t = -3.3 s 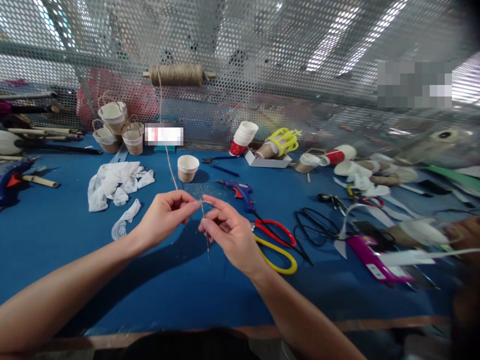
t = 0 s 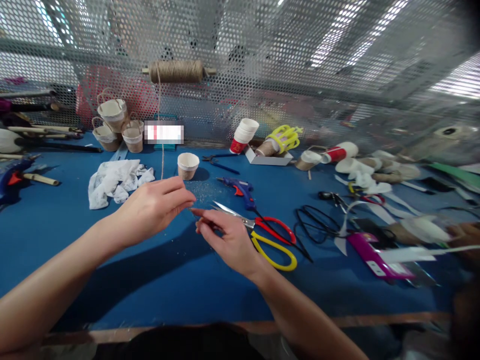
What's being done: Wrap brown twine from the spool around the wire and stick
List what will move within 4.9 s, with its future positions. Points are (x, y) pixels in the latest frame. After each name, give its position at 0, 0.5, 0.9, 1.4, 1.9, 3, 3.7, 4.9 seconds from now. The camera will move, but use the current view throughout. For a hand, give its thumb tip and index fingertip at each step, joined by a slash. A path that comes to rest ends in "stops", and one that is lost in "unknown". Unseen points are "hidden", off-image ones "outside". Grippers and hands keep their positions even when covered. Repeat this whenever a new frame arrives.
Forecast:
thin metal wire: (201, 221) (205, 224) (213, 227) (207, 220) (204, 223) (204, 221) (215, 212) (206, 220)
left hand: (189, 202)/(194, 203) (190, 203)/(192, 208) (189, 205)/(191, 211) (189, 208)/(189, 211) (193, 207)/(189, 212) (193, 208)/(190, 211) (199, 204)/(195, 211) (194, 209)/(191, 213)
right hand: (202, 223)/(188, 213) (204, 227)/(194, 213) (207, 218)/(199, 206) (204, 222)/(195, 211) (205, 227)/(195, 217) (205, 222)/(192, 222) (213, 213)/(205, 203) (208, 225)/(199, 216)

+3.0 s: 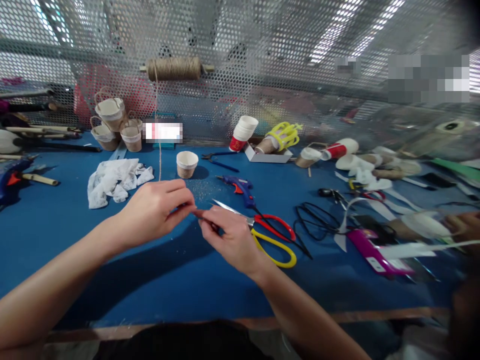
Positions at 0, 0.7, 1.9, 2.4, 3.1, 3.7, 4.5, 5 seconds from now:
thin metal wire: (203, 219) (213, 209) (204, 218) (211, 207) (194, 222) (210, 204) (210, 212) (208, 219)
brown twine strand: (160, 164) (166, 164) (160, 164) (170, 163) (155, 163) (170, 161) (177, 163) (178, 164)
left hand: (191, 206)/(189, 209) (197, 202)/(194, 209) (193, 207)/(189, 211) (198, 205)/(199, 210) (187, 205)/(186, 212) (200, 201)/(196, 207) (205, 204)/(201, 209) (205, 204)/(201, 208)
right hand: (203, 220)/(191, 220) (212, 211)/(204, 201) (207, 223)/(197, 214) (211, 209)/(204, 200) (201, 226)/(189, 224) (213, 208)/(206, 203) (208, 212)/(206, 210) (205, 210)/(203, 214)

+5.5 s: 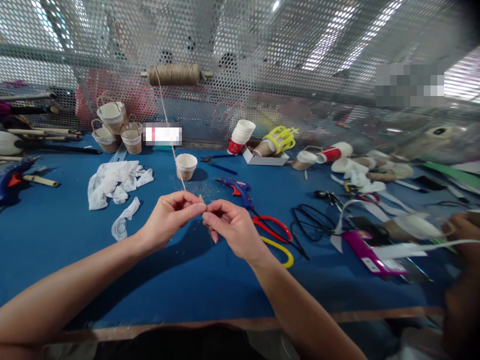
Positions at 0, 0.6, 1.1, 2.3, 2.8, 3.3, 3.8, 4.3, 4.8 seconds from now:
thin metal wire: (209, 226) (211, 229) (209, 230) (205, 229) (203, 235) (206, 231) (203, 231) (198, 228) (186, 244)
left hand: (206, 206)/(201, 208) (207, 209)/(203, 209) (206, 207)/(201, 208) (206, 203)/(199, 210) (205, 206)/(201, 209) (205, 207)/(200, 210) (200, 198)/(196, 202) (195, 197)/(190, 203) (203, 220)/(197, 224)
right hand: (202, 215)/(204, 217) (203, 216)/(206, 221) (201, 213)/(203, 215) (200, 214)/(203, 217) (201, 216)/(203, 218) (199, 214)/(203, 219) (198, 217)/(198, 218) (197, 213)/(198, 215) (208, 204)/(202, 208)

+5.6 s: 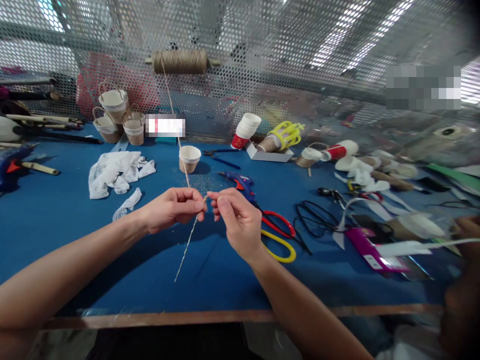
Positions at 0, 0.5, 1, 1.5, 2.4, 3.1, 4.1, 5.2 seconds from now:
thin metal wire: (191, 236) (188, 233) (186, 230) (182, 220) (184, 234) (167, 240) (186, 238) (205, 212)
brown twine strand: (184, 161) (184, 161) (179, 162) (173, 162) (181, 163) (179, 164) (184, 166) (178, 165)
left hand: (207, 204)/(200, 209) (208, 208)/(202, 214) (207, 210)/(201, 215) (202, 207)/(198, 214) (208, 211)/(201, 218) (204, 216)/(198, 223) (210, 217)/(203, 221) (202, 213)/(201, 222)
right hand: (219, 201)/(208, 203) (211, 199)/(205, 197) (213, 198)/(206, 198) (217, 191)/(206, 198) (218, 194)/(207, 199) (204, 202)/(215, 219) (209, 200)/(210, 209) (208, 202)/(214, 219)

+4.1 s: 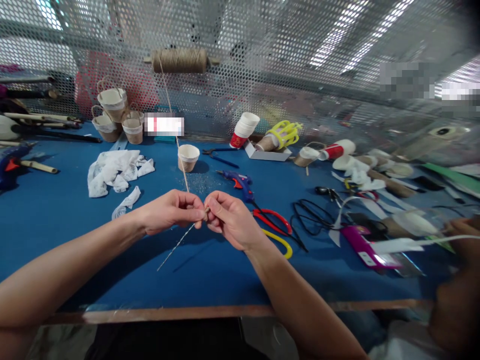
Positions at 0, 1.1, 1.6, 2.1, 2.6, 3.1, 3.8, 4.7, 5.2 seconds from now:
thin metal wire: (185, 235) (203, 210) (201, 225) (203, 224) (203, 222) (201, 221) (196, 229) (187, 239) (201, 229)
brown twine strand: (183, 164) (176, 164) (175, 160) (174, 159) (171, 158) (174, 157) (170, 163) (172, 170) (169, 168)
left hand: (208, 214)/(202, 218) (201, 211)/(199, 220) (204, 196)/(202, 201) (200, 193)/(199, 198) (200, 192)/(197, 197) (195, 196)/(196, 201) (197, 201)/(191, 206) (204, 213)/(199, 219) (198, 202)/(197, 205)
right hand: (207, 198)/(208, 207) (206, 200)/(212, 217) (198, 204)/(199, 211) (198, 204)/(200, 207) (197, 203)/(200, 206) (196, 205)/(197, 208) (194, 209)/(195, 205) (201, 205)/(204, 209) (195, 212)/(197, 218)

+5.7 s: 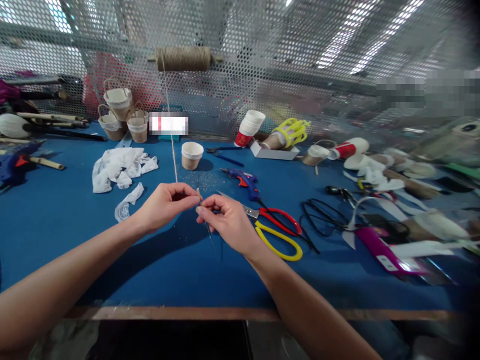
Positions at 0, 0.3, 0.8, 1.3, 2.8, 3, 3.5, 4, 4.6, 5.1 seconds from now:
thin metal wire: (206, 221) (205, 229) (203, 225) (203, 232) (207, 222) (206, 222) (206, 222) (204, 222) (208, 234) (208, 225)

